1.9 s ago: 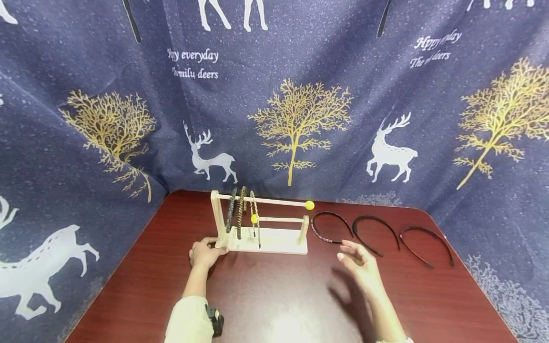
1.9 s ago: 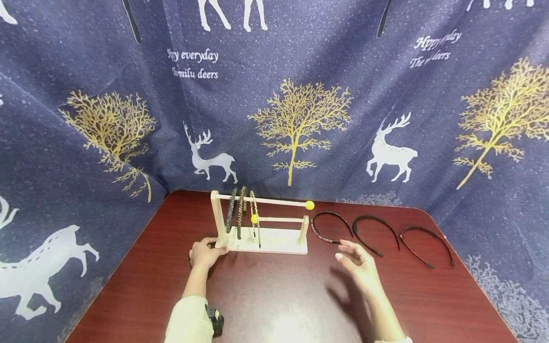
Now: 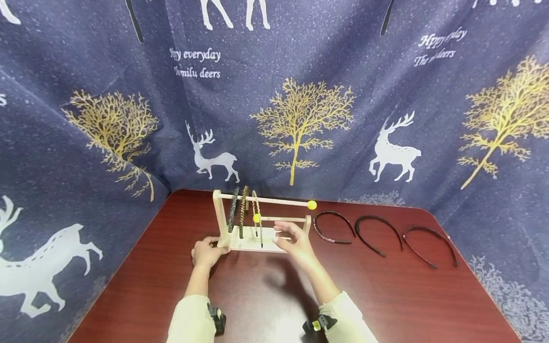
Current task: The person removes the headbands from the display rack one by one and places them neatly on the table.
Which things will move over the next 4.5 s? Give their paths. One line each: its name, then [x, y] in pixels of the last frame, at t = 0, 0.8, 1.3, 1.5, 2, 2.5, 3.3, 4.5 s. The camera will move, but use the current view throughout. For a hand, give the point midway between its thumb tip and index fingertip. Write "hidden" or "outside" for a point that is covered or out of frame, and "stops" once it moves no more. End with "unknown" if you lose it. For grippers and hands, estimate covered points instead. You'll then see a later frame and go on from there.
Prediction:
thin beige braided headband: [258, 208] [257, 208] [259, 206] [262, 200] [273, 198] [286, 199] [313, 199] [324, 199]
right hand: [274, 233] [259, 231] [261, 229] [264, 226] [276, 227] [286, 229] [308, 230] [320, 232]

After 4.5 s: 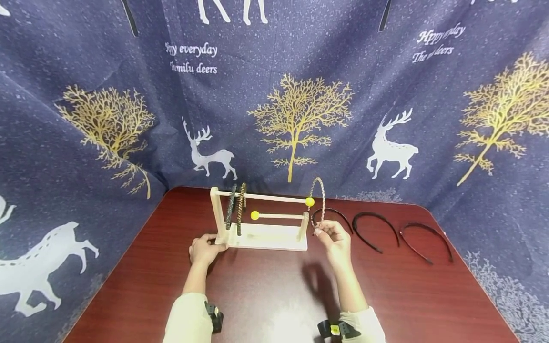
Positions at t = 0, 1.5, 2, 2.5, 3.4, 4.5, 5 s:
thin beige braided headband: [322, 196] [314, 234] [282, 240] [255, 255] [233, 268] [225, 283] [225, 283]
right hand: [318, 230] [301, 276] [283, 285] [267, 290] [251, 306] [253, 279] [264, 248]

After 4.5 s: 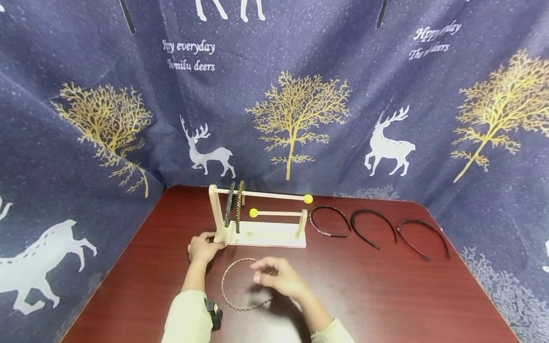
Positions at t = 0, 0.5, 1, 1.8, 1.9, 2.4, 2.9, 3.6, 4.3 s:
gold and black woven headband: [239, 204] [239, 204] [239, 204] [239, 204] [239, 204] [240, 204] [241, 202] [250, 193] [270, 190]
right hand: [252, 276] [263, 245] [260, 233] [242, 224] [240, 223] [238, 223] [239, 224] [249, 218] [267, 218]

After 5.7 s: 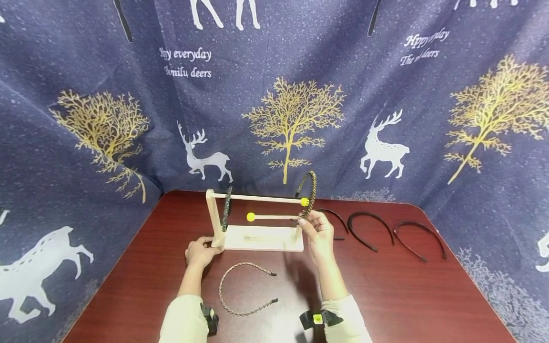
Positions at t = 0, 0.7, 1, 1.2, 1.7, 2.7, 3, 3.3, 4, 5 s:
gold and black woven headband: [312, 191] [331, 194] [336, 201] [341, 208] [342, 223] [317, 251] [308, 253] [302, 254] [286, 264] [281, 273]
right hand: [302, 218] [318, 223] [324, 230] [328, 237] [332, 254] [317, 280] [313, 284] [308, 286] [298, 298] [296, 304]

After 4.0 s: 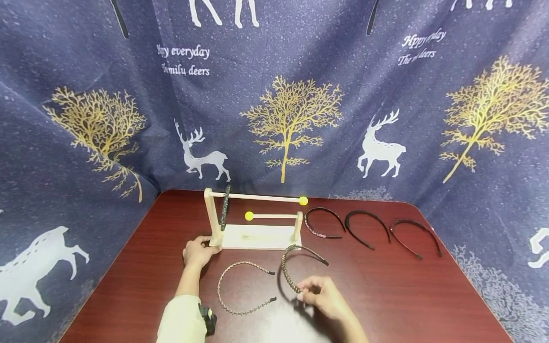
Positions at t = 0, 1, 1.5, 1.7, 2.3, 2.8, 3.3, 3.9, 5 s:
gold and black woven headband: [285, 263] [280, 272] stops
right hand: [297, 297] [295, 302] [293, 300] [291, 293] [279, 269] [265, 251] [253, 238] [240, 228] [226, 226]

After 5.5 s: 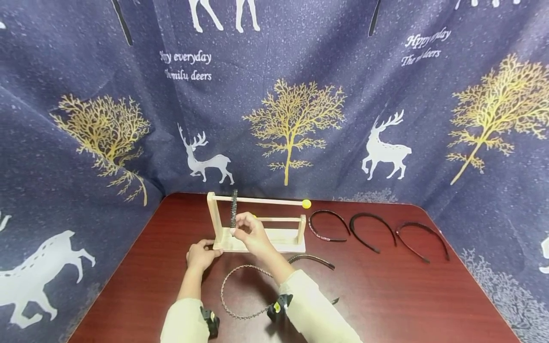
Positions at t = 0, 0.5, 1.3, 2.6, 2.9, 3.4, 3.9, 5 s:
dark sparkly headband: [234, 210] [245, 203] [266, 197] [309, 196] [319, 198] [328, 205] [342, 216] [366, 254]
right hand: [232, 228] [241, 223] [266, 219] [305, 218] [314, 219] [324, 225] [338, 234] [365, 278]

